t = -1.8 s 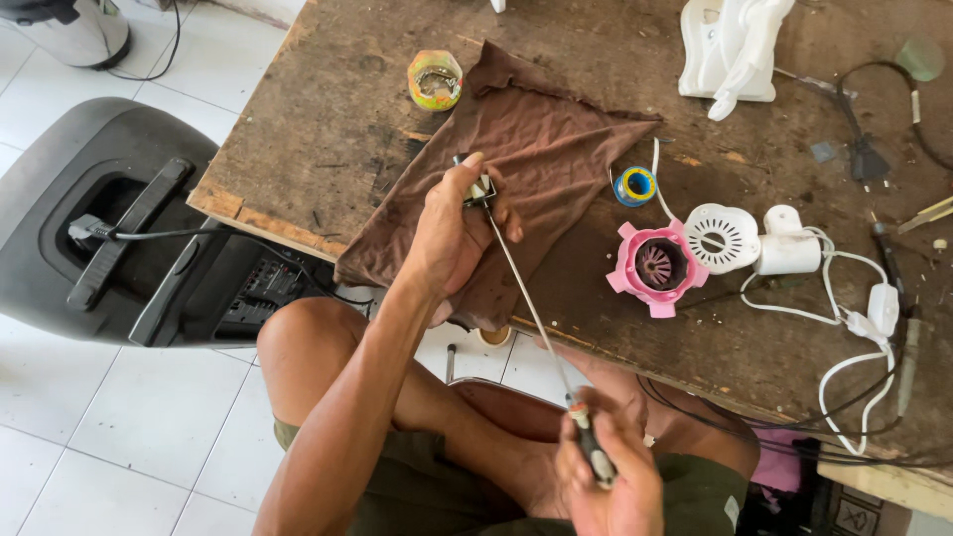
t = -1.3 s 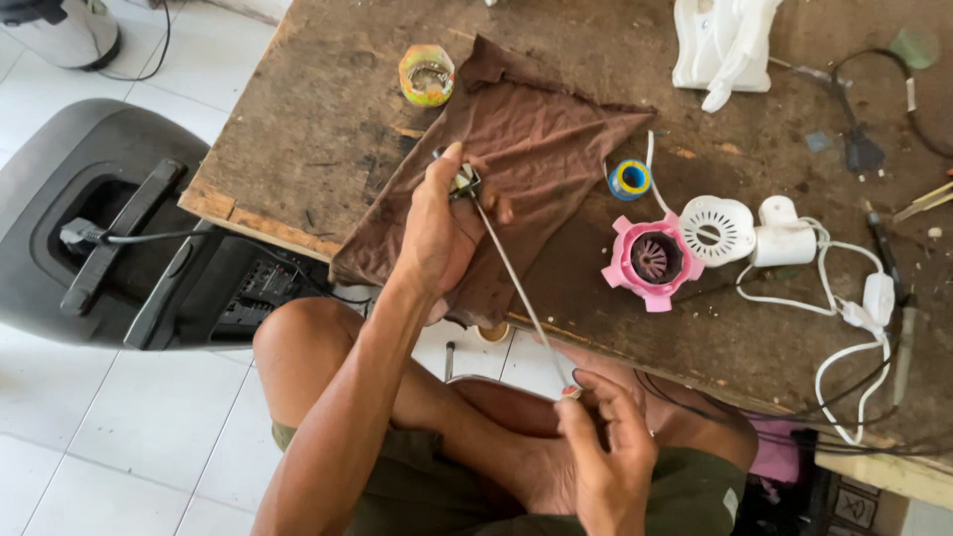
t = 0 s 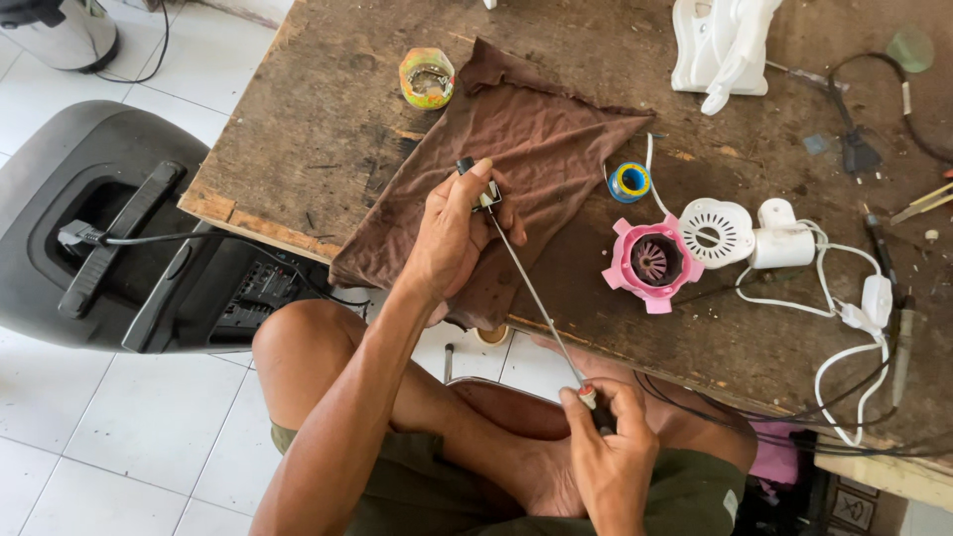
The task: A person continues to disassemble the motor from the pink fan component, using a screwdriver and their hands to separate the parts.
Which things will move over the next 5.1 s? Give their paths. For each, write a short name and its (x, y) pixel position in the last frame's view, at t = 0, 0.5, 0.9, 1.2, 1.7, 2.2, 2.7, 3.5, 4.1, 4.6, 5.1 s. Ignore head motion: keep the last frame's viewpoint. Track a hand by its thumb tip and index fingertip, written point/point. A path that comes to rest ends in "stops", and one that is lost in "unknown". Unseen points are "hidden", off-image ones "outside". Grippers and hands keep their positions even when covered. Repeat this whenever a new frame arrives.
long screwdriver with black and cream handle: (554, 333) (548, 340) (542, 339) (527, 353) (544, 345) (539, 341) (549, 340) (538, 346) (578, 332) (630, 159) (658, 147)
small metal fan motor: (484, 194) (485, 201) (471, 191) (479, 194) (474, 191) (469, 185) (487, 197) (483, 195) (465, 185) (501, 223) (512, 209)
left hand: (485, 165)/(506, 191) (491, 172)/(508, 200) (467, 157)/(494, 185) (477, 164)/(500, 190) (469, 161)/(493, 187) (469, 163)/(492, 186) (487, 171)/(507, 193) (483, 166)/(507, 195) (463, 156)/(488, 176) (495, 176)/(534, 211) (518, 199)/(525, 191)
right hand: (568, 396)/(580, 394) (556, 397)/(585, 406) (597, 413)/(599, 378) (565, 416)/(524, 436) (586, 418)/(564, 399) (566, 415)/(568, 391) (560, 405)/(573, 403) (574, 418)/(551, 417) (558, 408)/(569, 410) (515, 240)/(507, 251) (528, 226)/(521, 231)

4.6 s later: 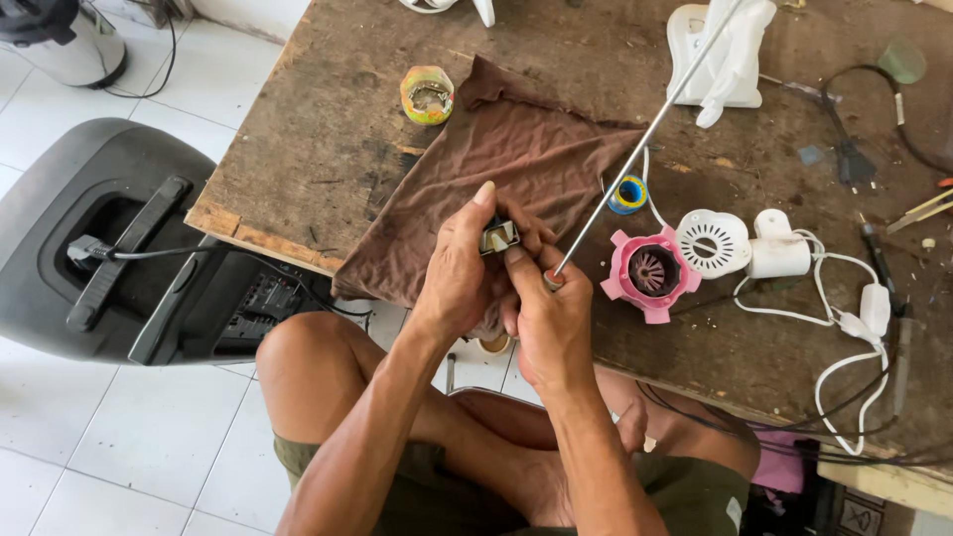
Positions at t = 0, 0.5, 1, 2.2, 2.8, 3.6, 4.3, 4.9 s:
long screwdriver with black and cream handle: (622, 173) (650, 160) (659, 188) (549, 355) (528, 361) (509, 378) (517, 380) (536, 362)
small metal fan motor: (497, 237) (509, 222) (516, 246) (464, 206) (463, 211) (462, 215) (478, 217) (469, 210)
left hand: (491, 191)/(530, 225) (514, 213)/(521, 205) (547, 271)/(540, 205) (463, 184)/(480, 187) (454, 165)/(483, 198) (460, 177)/(485, 206) (475, 186)/(498, 211) (460, 171)/(491, 201)
right hand: (512, 252)/(504, 262) (525, 238)/(518, 243) (533, 239)/(524, 241) (585, 437)/(584, 406) (558, 436)/(562, 408) (547, 439)/(510, 409) (551, 439)/(513, 439) (580, 435)/(565, 427)

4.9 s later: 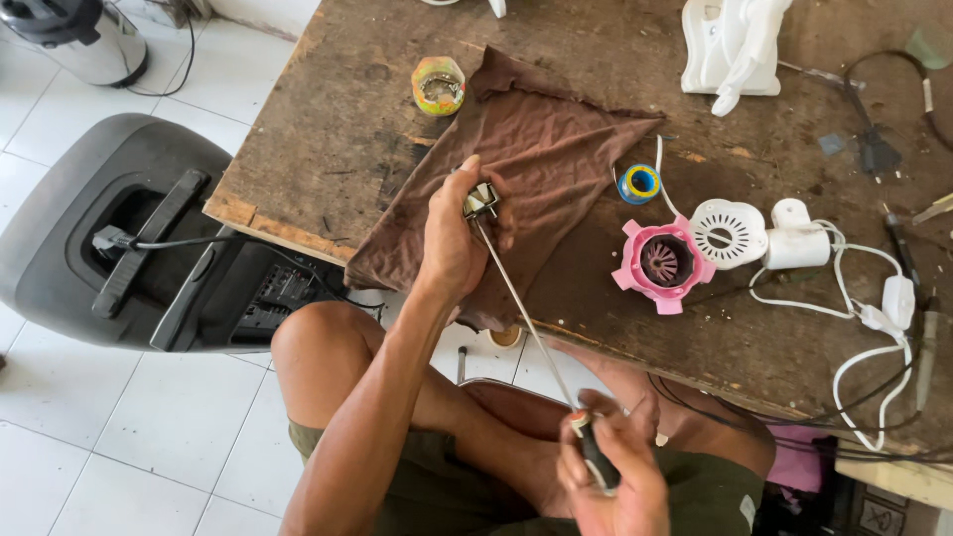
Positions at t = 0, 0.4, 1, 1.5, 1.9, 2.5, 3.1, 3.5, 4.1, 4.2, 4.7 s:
long screwdriver with black and cream handle: (546, 354) (553, 351) (548, 357) (529, 362) (541, 354) (540, 357) (531, 357) (543, 360) (545, 367) (539, 366) (540, 358)
right hand: (591, 427)/(575, 420) (570, 403)/(584, 392) (562, 416)/(565, 424) (574, 420)/(534, 440) (555, 419)/(563, 421) (561, 416)/(562, 423) (558, 429)/(544, 436) (594, 432)/(567, 413) (595, 434)/(586, 411) (586, 431)/(556, 427) (569, 429)/(575, 422)

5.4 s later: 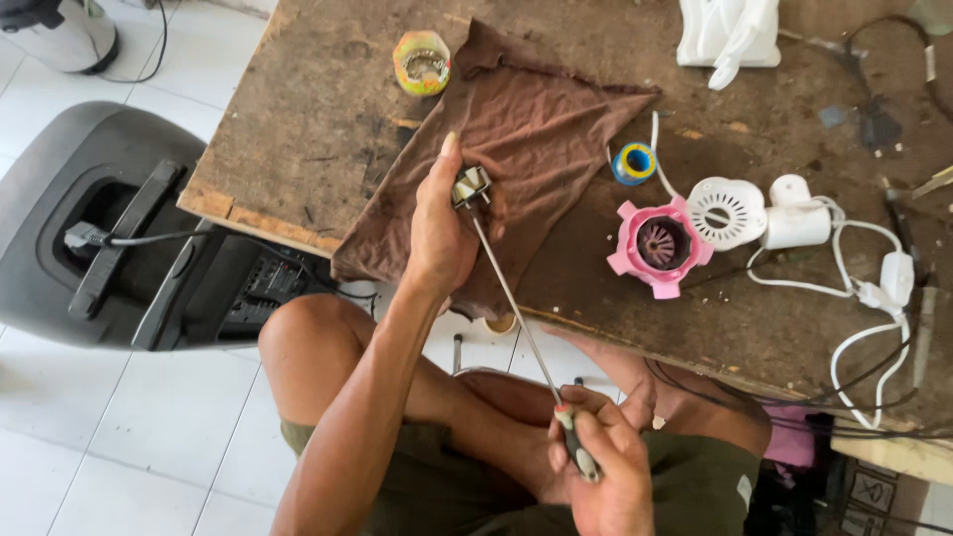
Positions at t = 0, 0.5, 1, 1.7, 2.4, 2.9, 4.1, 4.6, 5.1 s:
long screwdriver with black and cream handle: (533, 345) (545, 351) (533, 350) (599, 125) (580, 125) (510, 130) (529, 346) (528, 350) (531, 355)
small metal fan motor: (471, 186) (473, 196) (472, 193) (517, 200) (515, 217) (499, 197) (459, 185) (465, 188) (474, 195)
left hand: (450, 148)/(496, 181) (457, 151)/(501, 191) (456, 149)/(500, 186) (495, 157)/(539, 152) (503, 178)/(547, 194) (482, 160)/(516, 170) (445, 146)/(474, 172) (451, 147)/(479, 174) (464, 152)/(489, 184)
right hand: (580, 421)/(575, 416) (559, 416)/(569, 410) (555, 416)/(551, 427) (523, 231)/(541, 195) (502, 235)/(533, 204) (516, 261)/(554, 232) (554, 424)/(559, 393) (580, 418)/(556, 397) (551, 420)/(560, 411)

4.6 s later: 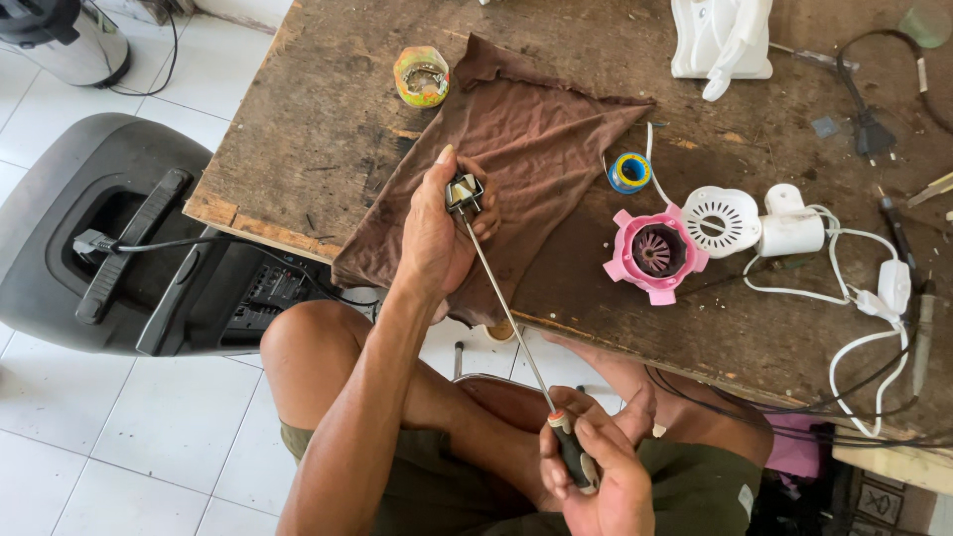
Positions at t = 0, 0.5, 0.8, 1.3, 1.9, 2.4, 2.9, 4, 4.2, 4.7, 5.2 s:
long screwdriver with black and cream handle: (526, 353) (528, 358) (543, 356) (533, 355) (525, 357) (529, 358) (533, 350) (546, 349) (543, 350) (546, 345) (550, 353)
small metal fan motor: (463, 192) (472, 199) (464, 198) (471, 199) (474, 199) (474, 200) (474, 197) (481, 202) stops
left hand: (449, 152)/(477, 178) (462, 156)/(487, 188) (454, 153)/(481, 180) (460, 155)/(485, 187) (465, 156)/(488, 189) (463, 158)/(488, 186) (464, 159)/(491, 190) stops
right hand: (577, 421)/(554, 400) (548, 423)/(557, 414) (603, 427)/(589, 398) (548, 424)/(558, 424) (549, 426)/(541, 448) (563, 421)/(547, 421) (561, 416)/(553, 408) (560, 407)/(588, 415) (566, 414)/(569, 398) (561, 404)/(576, 403) (561, 407)/(594, 414)

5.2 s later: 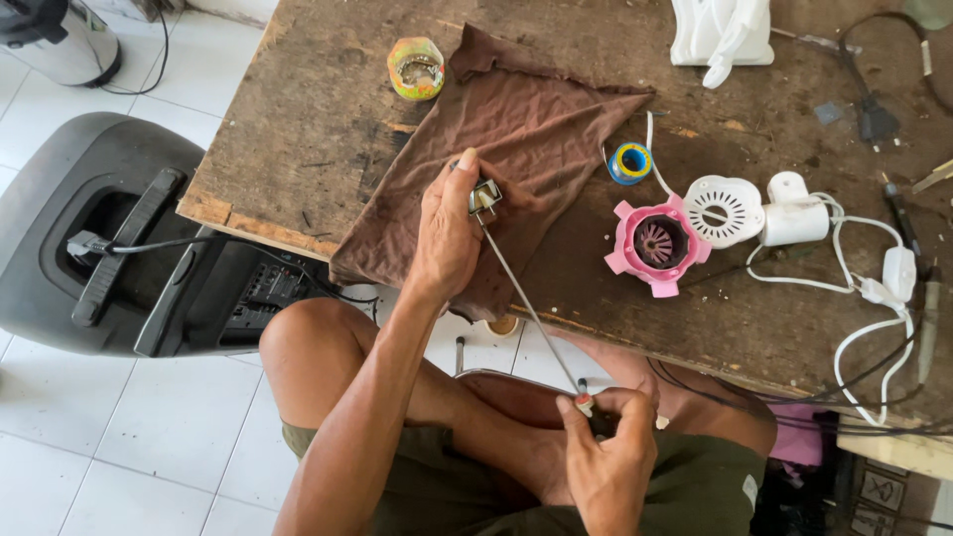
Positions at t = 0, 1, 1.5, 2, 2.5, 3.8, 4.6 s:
long screwdriver with black and cream handle: (552, 345) (544, 343) (549, 342) (541, 347) (542, 340) (553, 338) (556, 197)
right hand: (565, 399)/(598, 405) (572, 408)/(563, 394) (579, 417)/(594, 394) (569, 422)/(566, 427) (567, 413)/(572, 409) (580, 400)/(599, 402) (506, 233)/(479, 261)

